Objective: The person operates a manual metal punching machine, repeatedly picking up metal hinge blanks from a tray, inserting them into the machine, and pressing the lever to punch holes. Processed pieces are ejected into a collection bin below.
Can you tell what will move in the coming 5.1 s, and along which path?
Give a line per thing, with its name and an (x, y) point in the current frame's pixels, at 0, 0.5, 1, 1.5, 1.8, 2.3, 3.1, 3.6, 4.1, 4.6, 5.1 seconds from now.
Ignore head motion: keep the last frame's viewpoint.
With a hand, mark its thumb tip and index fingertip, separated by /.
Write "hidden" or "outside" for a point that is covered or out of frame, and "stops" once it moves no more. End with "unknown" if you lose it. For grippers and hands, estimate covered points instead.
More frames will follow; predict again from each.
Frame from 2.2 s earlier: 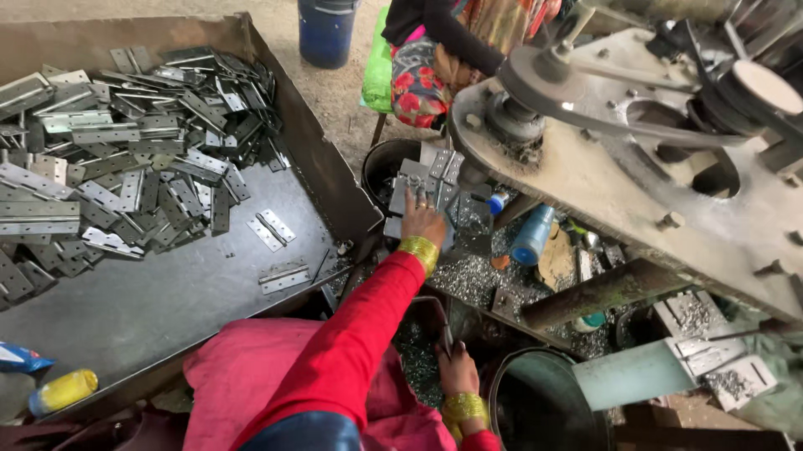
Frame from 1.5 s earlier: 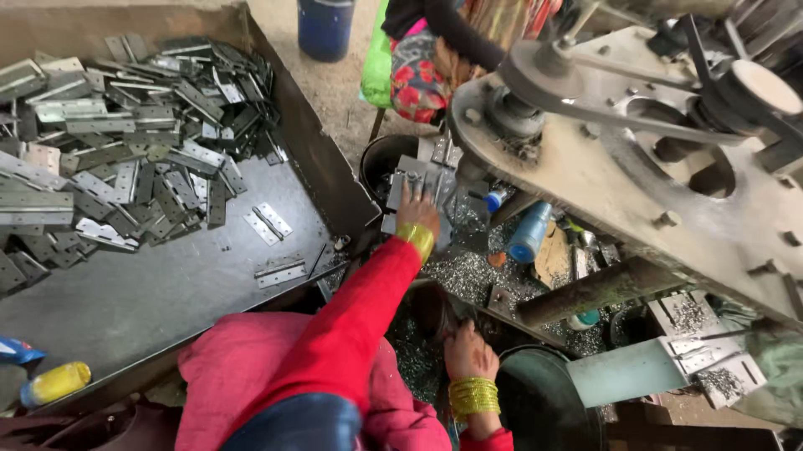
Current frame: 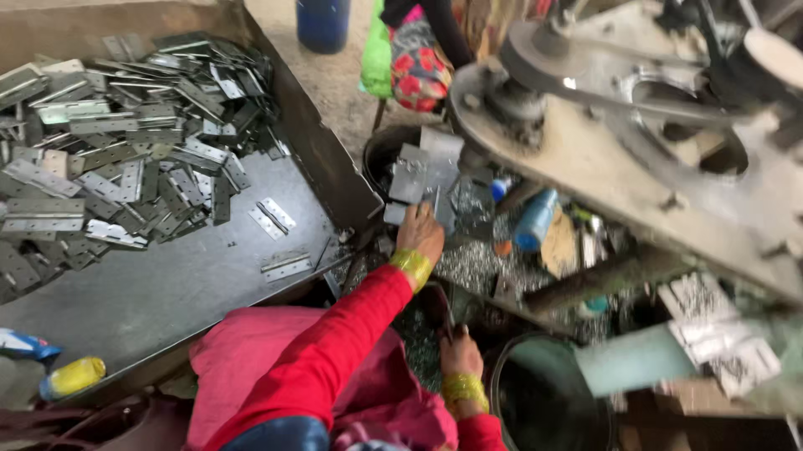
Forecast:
curved metal machine lever: (447, 318) (449, 314) (453, 309) (459, 308) (470, 273) (477, 269) (452, 282) (451, 303) (444, 314) (446, 311) (449, 301)
steel hinge: (434, 205) (430, 192) (429, 181) (436, 177) (436, 177) (436, 177) (436, 177) (436, 177) hidden hidden hidden
steel hinge: (272, 218) (272, 218) (272, 218) (272, 218) (272, 218) (276, 241) (434, 215) (433, 205) (432, 204) (430, 193) (428, 176)
left hand: (438, 232)/(432, 233) (437, 217)/(432, 214) (438, 213)/(435, 205) (434, 236)/(431, 206) (300, 247)/(295, 236) (318, 260)/(292, 245) (440, 238)/(441, 219) (435, 227)/(429, 228) (429, 230)/(426, 225) (432, 215)/(429, 208) (433, 213)/(428, 202)
right hand: (444, 336)/(459, 335) (446, 330)/(454, 327) (452, 327)/(459, 324) (458, 333)/(471, 334) (480, 295)/(499, 296) (486, 280)/(505, 292) (447, 303)/(471, 293) (446, 314)/(464, 317) (444, 325)/(455, 329) stops

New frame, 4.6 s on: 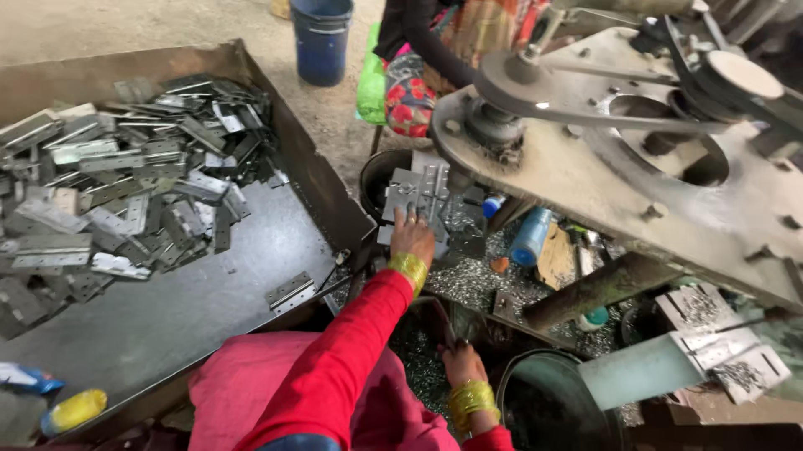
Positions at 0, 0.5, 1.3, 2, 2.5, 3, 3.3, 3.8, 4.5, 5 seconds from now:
curved metal machine lever: (448, 330) (450, 320) (448, 300) (448, 298) (453, 311) (447, 326) (453, 312) (453, 317) (463, 292) (464, 289)
steel hinge: (425, 213) (423, 196) (432, 235) (428, 223) (427, 220) (426, 217) (426, 205) (427, 196) stops
steel hinge: (290, 293) (290, 293) (290, 293) (290, 293) (290, 293) (290, 293) (290, 293) (290, 293) (299, 286) (306, 275)
left hand: (429, 234)/(426, 228) (429, 233)/(425, 222) (432, 262)/(445, 248) (432, 244)/(425, 244) (435, 240)/(432, 235) (431, 235)/(426, 226) (430, 226)/(424, 224) (436, 221)/(428, 212) (312, 288)/(298, 271) (314, 281)/(313, 273)
right hand: (445, 345)/(456, 348) (447, 342)/(460, 346) (448, 325)/(461, 315) (442, 321)/(466, 314) (449, 332)/(461, 340) (442, 338)/(459, 341) (451, 333)/(466, 335) (455, 337)/(468, 337) (470, 315)/(487, 314) (469, 305)/(491, 309)

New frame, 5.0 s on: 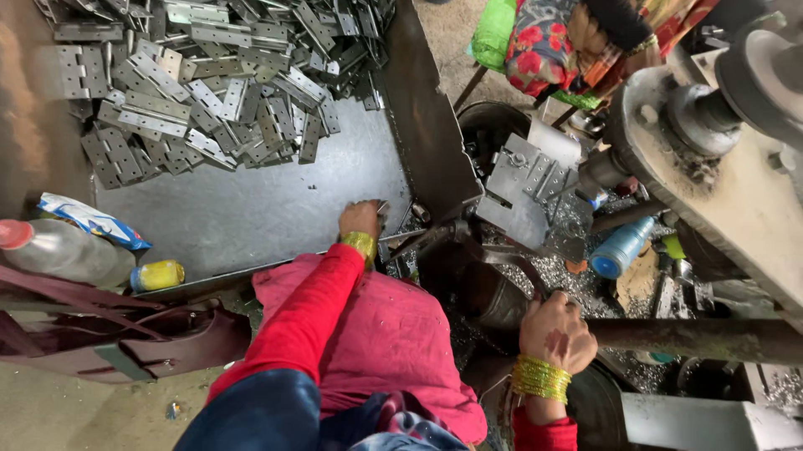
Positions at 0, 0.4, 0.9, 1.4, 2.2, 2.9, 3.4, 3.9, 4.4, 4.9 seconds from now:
curved metal machine lever: (534, 281) (523, 275) (515, 274) (490, 301) (501, 296) (490, 305) (493, 307) (516, 275) (517, 271) (503, 311)
steel hinge: (374, 210) (392, 211) (512, 214) (515, 200) (519, 190) (522, 178) (528, 167) (552, 198) (515, 214) (517, 197)
left hand: (375, 217)/(376, 208) (385, 220)/(383, 217) (501, 247)/(493, 236) (513, 227)/(506, 204) (515, 217)/(506, 209) (508, 204)/(505, 196) (516, 198)/(516, 184) (539, 226)/(541, 219) (516, 229)/(512, 225) (518, 214)/(510, 214)
right hand: (535, 299)/(556, 310) (523, 293)/(542, 297) (503, 292)/(526, 294) (482, 322)/(498, 324) (492, 313)/(501, 325) (479, 322)/(487, 324) (487, 334)/(502, 330) (523, 298)/(527, 294) (525, 291)/(525, 295) (500, 329)/(516, 317)

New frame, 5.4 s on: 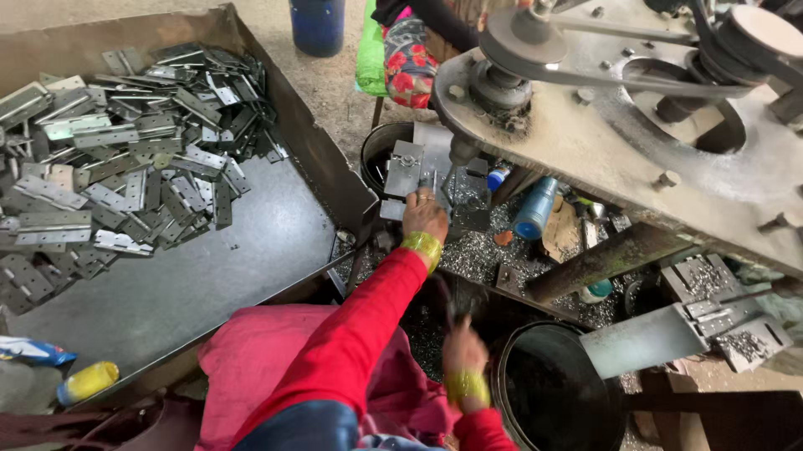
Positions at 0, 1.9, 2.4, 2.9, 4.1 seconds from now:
curved metal machine lever: (449, 306) hidden hidden hidden (456, 270)
steel hinge: (433, 188) (437, 171) stops
steel hinge: hidden hidden (285, 266) (300, 228) (433, 206)
bunch of steel hinges: (176, 198) (187, 204) (182, 238) (202, 261) (202, 261)
left hand: (438, 216)/(433, 218) (243, 207)/(211, 189) (251, 193)/(246, 185) (296, 227)/(294, 224) (437, 233)/(437, 224)

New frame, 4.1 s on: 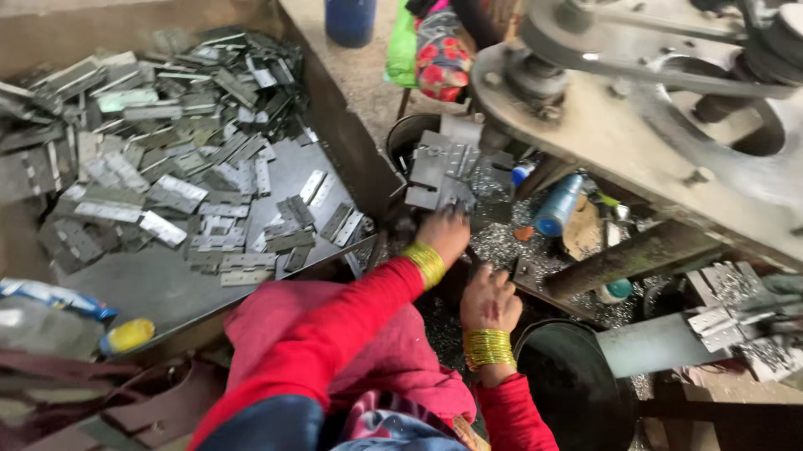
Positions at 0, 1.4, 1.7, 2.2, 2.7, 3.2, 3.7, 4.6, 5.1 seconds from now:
curved metal machine lever: (474, 261) (474, 290) (474, 287) (473, 283) (476, 278) (475, 263) (470, 288) (463, 303) (465, 301)
steel hinge: (455, 197) (456, 169) (454, 165) (456, 161) (458, 165) (467, 193) (454, 195) (455, 192) (451, 186)
left hand: (458, 223)/(458, 214) (461, 196)/(456, 197) (455, 194)/(458, 177) (456, 189)/(453, 179) (448, 212)/(449, 196) (475, 209)/(472, 211) (458, 225)/(454, 217) (454, 221)/(447, 216) (460, 205)/(454, 199)
right hand: (480, 280)/(492, 271) (477, 317)/(486, 304) (480, 313)/(487, 303) (477, 309)/(485, 299) (482, 305)/(490, 287) (484, 283)/(489, 274) (481, 299)/(486, 294) (464, 332)/(479, 324) (465, 323)/(479, 317)

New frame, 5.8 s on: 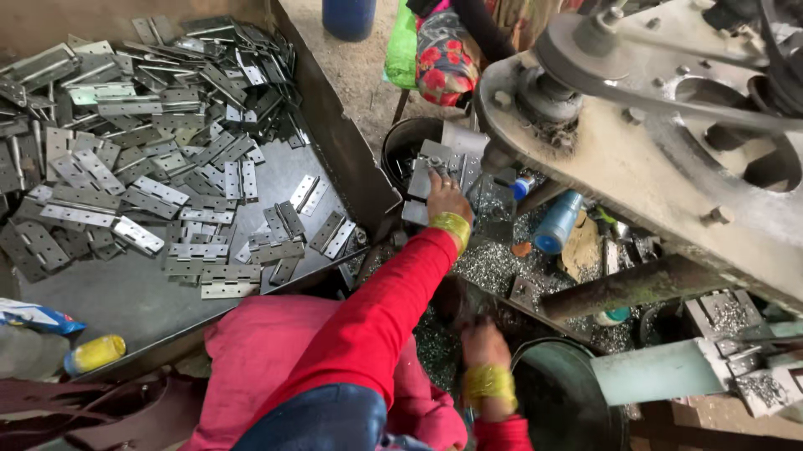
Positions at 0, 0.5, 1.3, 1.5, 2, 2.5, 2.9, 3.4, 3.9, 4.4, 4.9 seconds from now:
curved metal machine lever: (464, 311) (484, 293) (472, 265) (471, 267) (468, 292) (462, 311) (460, 310) (460, 314) (460, 316) (472, 278) (471, 274)
steel hinge: (333, 234) (333, 234) (383, 224) (448, 215) (453, 204) (451, 204) (453, 186) (452, 178) (455, 171) (477, 216) (451, 212)
left hand: (462, 205)/(454, 196) (409, 234)/(412, 223) (367, 224)/(377, 215) (452, 232)/(453, 218) (462, 231)/(448, 225) (454, 226)/(448, 209) (464, 218)/(454, 207) (456, 205)/(454, 189) (458, 197)/(455, 186) (468, 230)/(476, 218) (454, 237)/(449, 234)
right hand: (464, 331)/(479, 328) (485, 319)/(503, 317) (490, 286)/(496, 286) (485, 288)/(490, 288) (477, 317)/(483, 310) (461, 329)/(473, 332) (462, 327)/(475, 328) (460, 330)/(472, 329) (454, 338)/(469, 335) (481, 298)/(484, 301) (480, 293)/(487, 297)

